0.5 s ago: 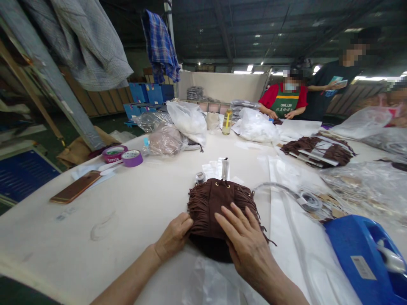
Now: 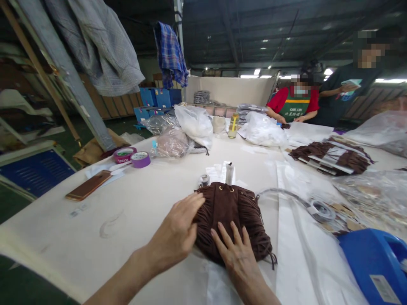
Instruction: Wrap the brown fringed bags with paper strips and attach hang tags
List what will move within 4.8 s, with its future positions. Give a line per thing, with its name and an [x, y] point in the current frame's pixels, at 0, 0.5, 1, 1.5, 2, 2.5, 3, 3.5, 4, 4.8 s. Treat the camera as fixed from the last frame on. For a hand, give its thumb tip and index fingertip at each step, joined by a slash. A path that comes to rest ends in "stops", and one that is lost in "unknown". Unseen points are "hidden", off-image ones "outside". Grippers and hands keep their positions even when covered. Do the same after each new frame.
left hand: [194, 225]/[207, 203] [224, 227]/[223, 209] [225, 205]/[225, 192] [229, 212]/[224, 194] [225, 208]/[224, 194] [226, 207]/[225, 194] [225, 205]/[224, 193] [226, 206]/[225, 193] [226, 206]/[224, 193] [233, 196]/[231, 188]
right hand: [227, 248]/[210, 233] [231, 231]/[219, 217] [228, 224]/[229, 211] [277, 211]/[277, 207] [259, 228]/[255, 217] [261, 221]/[254, 226] [245, 229]/[229, 219] [248, 210]/[243, 210] [276, 206]/[273, 200] [232, 208]/[236, 193]

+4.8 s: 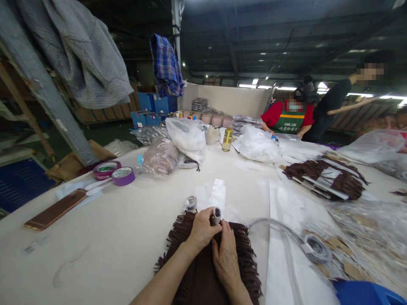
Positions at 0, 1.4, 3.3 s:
brown fringed bag: [209, 258] [210, 255] [209, 241]
coiled plastic-wrapped strap: [314, 247] [314, 247] [327, 228]
left hand: [218, 226]/[216, 216] [206, 235]/[214, 234] [225, 218]/[221, 225]
right hand: [217, 239]/[222, 221] [213, 261]/[206, 241] [321, 229]/[322, 229]

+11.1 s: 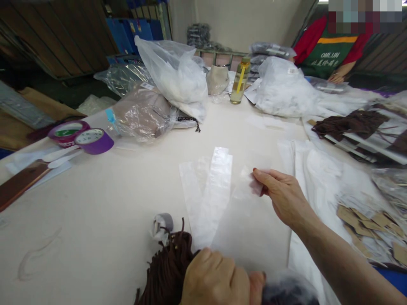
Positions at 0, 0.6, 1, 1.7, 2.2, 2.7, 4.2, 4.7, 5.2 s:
brown fringed bag: [203, 280] [213, 280] [214, 300] outside outside outside outside outside [210, 293]
translucent paper strip: [245, 225] [249, 207] [247, 215] outside outside outside [213, 289] [213, 280] [217, 271]
left hand: [252, 261]/[237, 278] [234, 216]/[223, 197] [248, 233]/[233, 205] [227, 302]/[231, 303] outside outside outside outside outside
right hand: [255, 172]/[252, 180] [261, 164]/[259, 179] [281, 204]/[269, 216] outside outside outside outside/[180, 303] outside outside

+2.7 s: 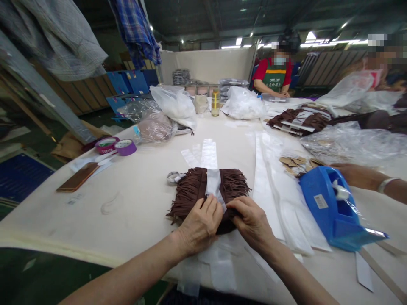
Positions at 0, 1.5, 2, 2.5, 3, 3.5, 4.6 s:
brown fringed bag: [211, 199] [214, 180] [211, 178] [213, 189] [209, 186] [210, 191] [212, 189]
translucent paper strip: [214, 188] [211, 168] [211, 167] [215, 179] [215, 175] [210, 185] [215, 178]
white folded paper pad: hidden [214, 235] [210, 225] hidden hidden hidden hidden
left hand: [218, 230]/[221, 206] [203, 187]/[213, 185] [202, 187]/[213, 185] [213, 209]/[218, 196] [217, 211]/[221, 200] [216, 208]/[220, 199] [210, 213]/[217, 203]
right hand: [240, 216]/[226, 210] [211, 217]/[199, 205] [222, 216]/[215, 215] [223, 232]/[215, 233] [225, 201]/[214, 189] [195, 174]/[204, 166] [219, 208]/[213, 195]

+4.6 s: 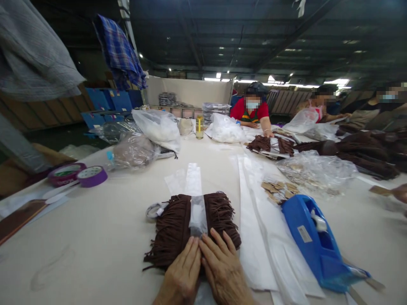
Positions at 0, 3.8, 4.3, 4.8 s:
left hand: [191, 267]/[200, 250] [176, 253]/[200, 246] [178, 251]/[200, 249] unknown

